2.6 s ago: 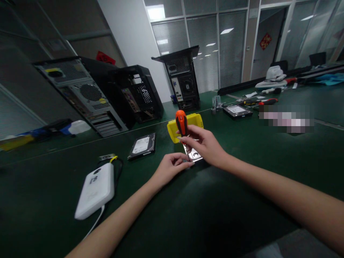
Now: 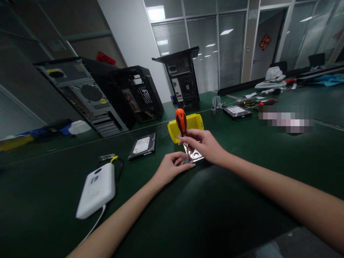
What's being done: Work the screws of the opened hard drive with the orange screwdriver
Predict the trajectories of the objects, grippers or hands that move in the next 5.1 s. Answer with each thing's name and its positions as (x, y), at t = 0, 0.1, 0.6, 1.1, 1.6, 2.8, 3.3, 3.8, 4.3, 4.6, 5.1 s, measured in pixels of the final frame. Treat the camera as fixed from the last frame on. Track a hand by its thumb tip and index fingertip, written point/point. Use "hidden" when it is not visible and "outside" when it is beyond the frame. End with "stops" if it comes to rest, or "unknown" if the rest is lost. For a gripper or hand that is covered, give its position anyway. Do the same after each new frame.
right hand: (181, 139)/(179, 141) (180, 140)/(179, 142) (180, 140)/(183, 139) (177, 147)/(173, 143) (179, 144)/(176, 141) (180, 144)/(175, 143) (178, 146)/(177, 145) (178, 145)/(180, 144) (179, 146)/(179, 143) (178, 147)/(180, 144) (172, 147)/(178, 145)

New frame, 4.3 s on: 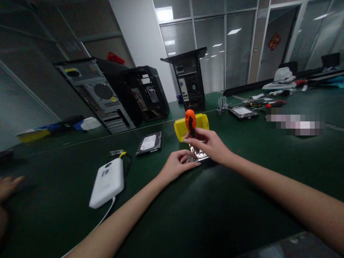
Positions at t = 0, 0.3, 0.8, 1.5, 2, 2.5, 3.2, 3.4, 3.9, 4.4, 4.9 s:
right hand: (186, 143)/(185, 141) (185, 144)/(187, 142) (180, 144)/(184, 142) (192, 131)/(182, 133) (189, 133)/(180, 106) (199, 129)/(195, 108) (198, 127)/(197, 108) (197, 129)/(194, 108) stops

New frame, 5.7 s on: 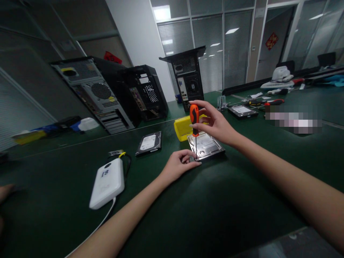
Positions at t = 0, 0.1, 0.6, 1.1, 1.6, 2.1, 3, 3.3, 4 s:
right hand: (194, 128)/(190, 105) (194, 128)/(190, 105) (194, 129)/(189, 104) (194, 128)/(189, 104) (192, 130)/(186, 104) (191, 130)/(183, 102) (190, 131)/(183, 103) stops

